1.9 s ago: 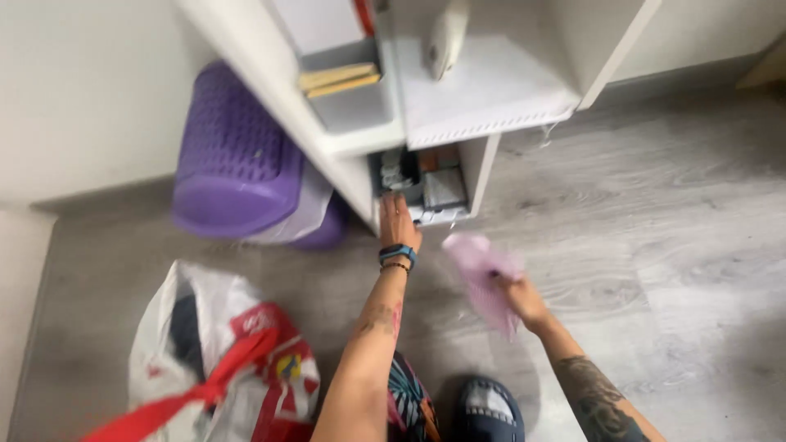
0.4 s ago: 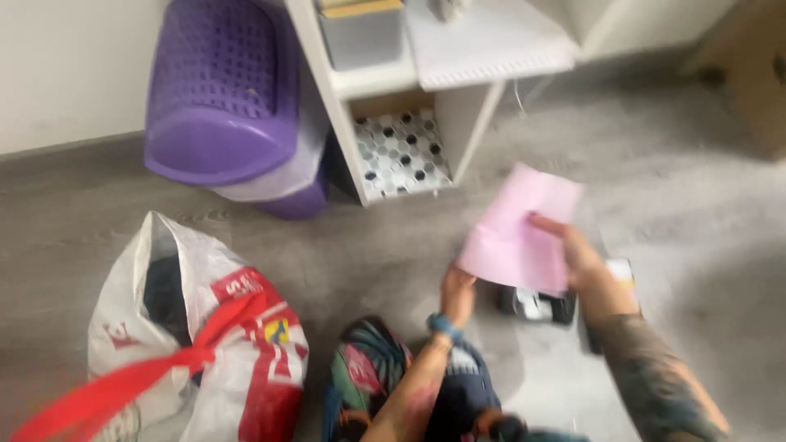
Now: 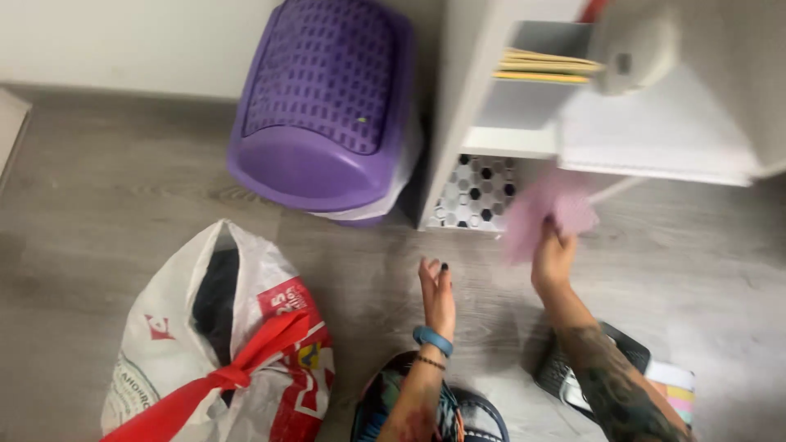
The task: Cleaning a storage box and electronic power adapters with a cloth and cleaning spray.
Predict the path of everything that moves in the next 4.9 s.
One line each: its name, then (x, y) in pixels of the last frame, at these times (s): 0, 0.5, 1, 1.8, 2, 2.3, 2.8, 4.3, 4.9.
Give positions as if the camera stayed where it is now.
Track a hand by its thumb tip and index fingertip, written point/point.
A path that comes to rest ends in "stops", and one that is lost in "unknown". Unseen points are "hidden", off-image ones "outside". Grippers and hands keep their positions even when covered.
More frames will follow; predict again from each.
pink cleaning cloth: (548, 211) (512, 198) (501, 207) (484, 221) (480, 225) (447, 223) (475, 207) (443, 211) outside
left hand: (445, 271)/(423, 259) (445, 209)/(431, 192) (440, 211)/(435, 209) (430, 238)/(420, 217) (432, 262)/(414, 230) (432, 239)/(413, 212) (420, 222)/(417, 211) (417, 241)/(410, 216) (566, 404)/(569, 393)
right hand: (543, 220)/(536, 215) (475, 216)/(472, 190) (462, 186)/(467, 174) (434, 202)/(434, 188) (474, 242)/(479, 213) (447, 243)/(451, 222) (467, 229)/(465, 228) (437, 226)/(439, 212) outside

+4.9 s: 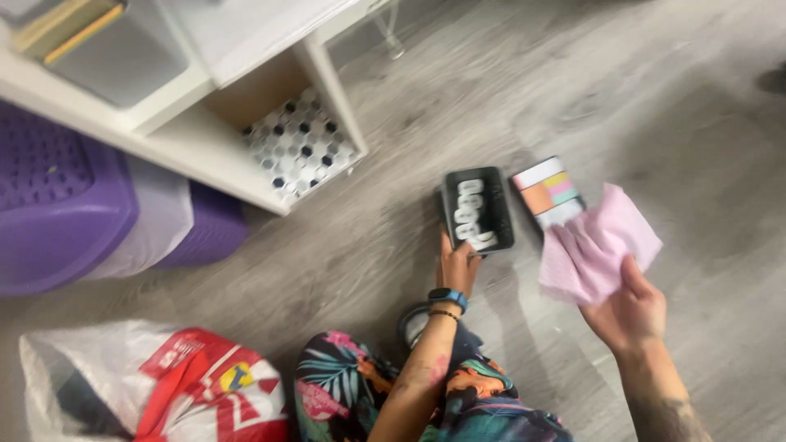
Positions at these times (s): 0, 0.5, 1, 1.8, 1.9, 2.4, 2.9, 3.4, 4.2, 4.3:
pink cleaning cloth: (598, 246) (618, 269) (581, 269) (433, 266) (427, 271) (440, 240) (424, 67) (399, 142) (523, 141) (643, 62)
gray perforated storage box: (478, 210) (498, 236) (494, 225) (435, 266) (423, 273) (426, 270) (396, 52) (402, 18) hidden hidden
white two-prong power adapter: hidden hidden (428, 192) (395, 167) stops
large white charger with black cable: hidden hidden (453, 169) (438, 144) stops
left hand: (481, 259)/(476, 250) (477, 216)/(464, 224) (441, 199)/(441, 217) (423, 309)/(369, 275) (437, 309)/(375, 268) (444, 292)/(397, 255) (424, 149)/(378, 82) (427, 166)/(320, 79) (578, 211)/outside (583, 238)/(535, 45)
right hand: (624, 251)/(584, 231) (648, 275)/(611, 255) (608, 267)/(579, 255) (448, 301)/(429, 271) (446, 303)/(427, 277) (450, 278)/(435, 262) (442, 94)/(422, 53) (460, 188)/(415, 141) (582, 150)/(555, 101) (589, 154)/(545, 133)

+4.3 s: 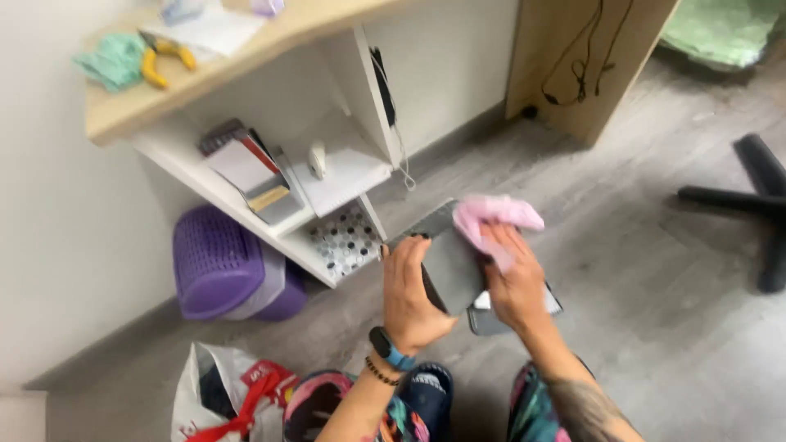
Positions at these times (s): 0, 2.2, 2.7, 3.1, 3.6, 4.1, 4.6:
pink cleaning cloth: (494, 223) (471, 383) (481, 346) (471, 363) (561, 296) (494, 365) (566, 365)
gray perforated storage box: (445, 255) (487, 357) (494, 368) (500, 379) (489, 356) (483, 355) (498, 358)
left hand: (458, 291)/(421, 235) (413, 345)/(440, 285) (415, 350)/(442, 287) (413, 352)/(451, 292) (407, 297)/(454, 284) (421, 295)/(454, 275) (460, 329)/(453, 279)
right hand: (476, 259)/(462, 250) (485, 425)/(482, 417) (476, 381)/(475, 351) (466, 378)/(450, 384) (577, 370)/(560, 341) (496, 408)/(485, 407) (528, 376)/(513, 348)

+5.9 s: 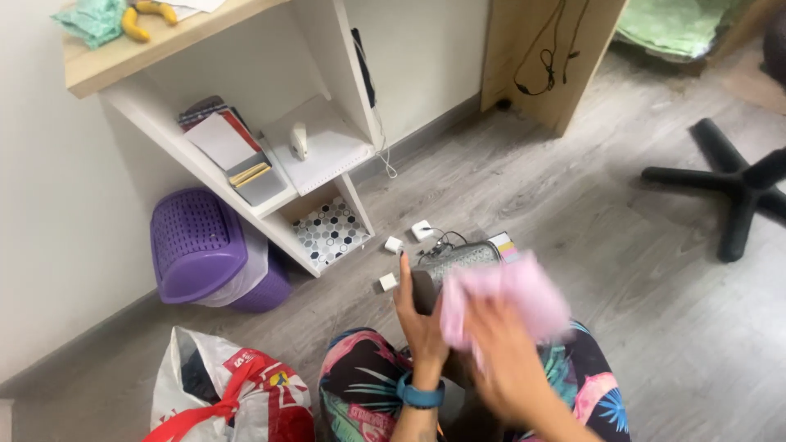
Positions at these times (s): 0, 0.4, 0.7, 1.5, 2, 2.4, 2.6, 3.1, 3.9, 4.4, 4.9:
pink cleaning cloth: (506, 298) (494, 267) (502, 258) (485, 254) (500, 322) (483, 318) (490, 329) (425, 329) (413, 279) (385, 312) (434, 285)
gray perforated storage box: (457, 285) (435, 289) (442, 291) (453, 270) (384, 288) (357, 332) (359, 324) (340, 310) stops
gray perforated box lid: hidden hidden hidden hidden (470, 289) (471, 288) (476, 300) (379, 321) (398, 329) (373, 311) (377, 292)
white plug adapter: hidden hidden hidden hidden (463, 282) (463, 282) (471, 294) (469, 347) stops
left hand: (450, 294)/(402, 256) (433, 279)/(391, 247) (441, 280)/(400, 249) (447, 282)/(431, 211) (403, 320)/(343, 307) (381, 356)/(321, 358) (379, 347)/(325, 355) (357, 300)/(399, 289) (375, 305)/(400, 294) (354, 311)/(384, 293) (351, 297)/(355, 286)
right hand: (474, 354)/(467, 315) (460, 312)/(461, 260) (459, 322)/(463, 267) (490, 256)/(489, 263) (485, 321)/(494, 315) (474, 323)/(471, 317) (474, 328)/(474, 321) (426, 333)/(418, 321) (397, 314)/(390, 282) (380, 350)/(369, 321) (446, 297)/(437, 297)

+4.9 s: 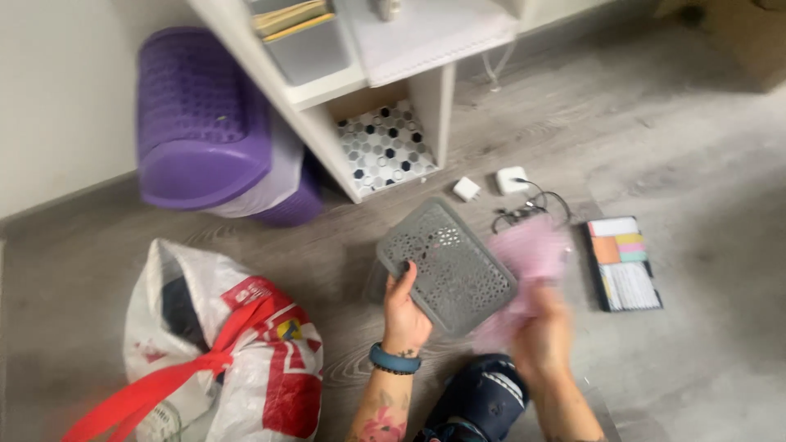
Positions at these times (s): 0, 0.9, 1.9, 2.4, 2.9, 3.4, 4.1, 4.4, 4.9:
pink cleaning cloth: (526, 273) (437, 237) (481, 331) (487, 326) (490, 270) (549, 301) (561, 311) (566, 315) (565, 309)
gray perforated storage box: (377, 280) (377, 280) (377, 280) (411, 262) (428, 291) (452, 289) (469, 297) stops
gray perforated box lid: (446, 266) (400, 292) (461, 299) (471, 291) (472, 293) (478, 279) hidden hidden hidden
left hand: (409, 266)/(414, 247) (371, 271)/(413, 248) (431, 320)/(428, 296) (421, 319)/(418, 312) (448, 346)/(438, 337) (459, 342)/(462, 329) (431, 300)/(421, 270) (438, 235)/(445, 215) (433, 243)/(433, 221)
right hand: (539, 296)/(525, 291) (428, 303)/(413, 262) (485, 301)/(476, 305) (503, 297)/(503, 304) (500, 283)/(501, 274) (581, 294)/(580, 304) (573, 301)/(603, 280) (584, 320)/(654, 349) (572, 315)/(567, 311)

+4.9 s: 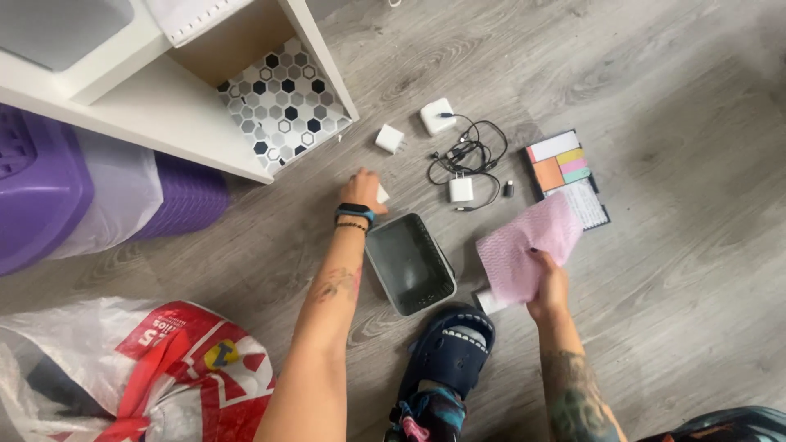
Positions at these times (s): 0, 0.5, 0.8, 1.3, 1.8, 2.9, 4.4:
pink cleaning cloth: (528, 248) (550, 219) outside outside outside (472, 237) (609, 290)
small white power adapter: (379, 193) (537, 292) outside outside hidden hidden (448, 300)
left hand: (380, 209)/(374, 185) (508, 298)/(510, 234) outside/(755, 269) outside/(785, 314) outside (466, 272)/(457, 243) (515, 294)/(506, 293)
right hand: (536, 255)/(531, 250) (561, 280)/(558, 228) outside outside outside (511, 247)/(489, 224) (629, 297)/(610, 278)

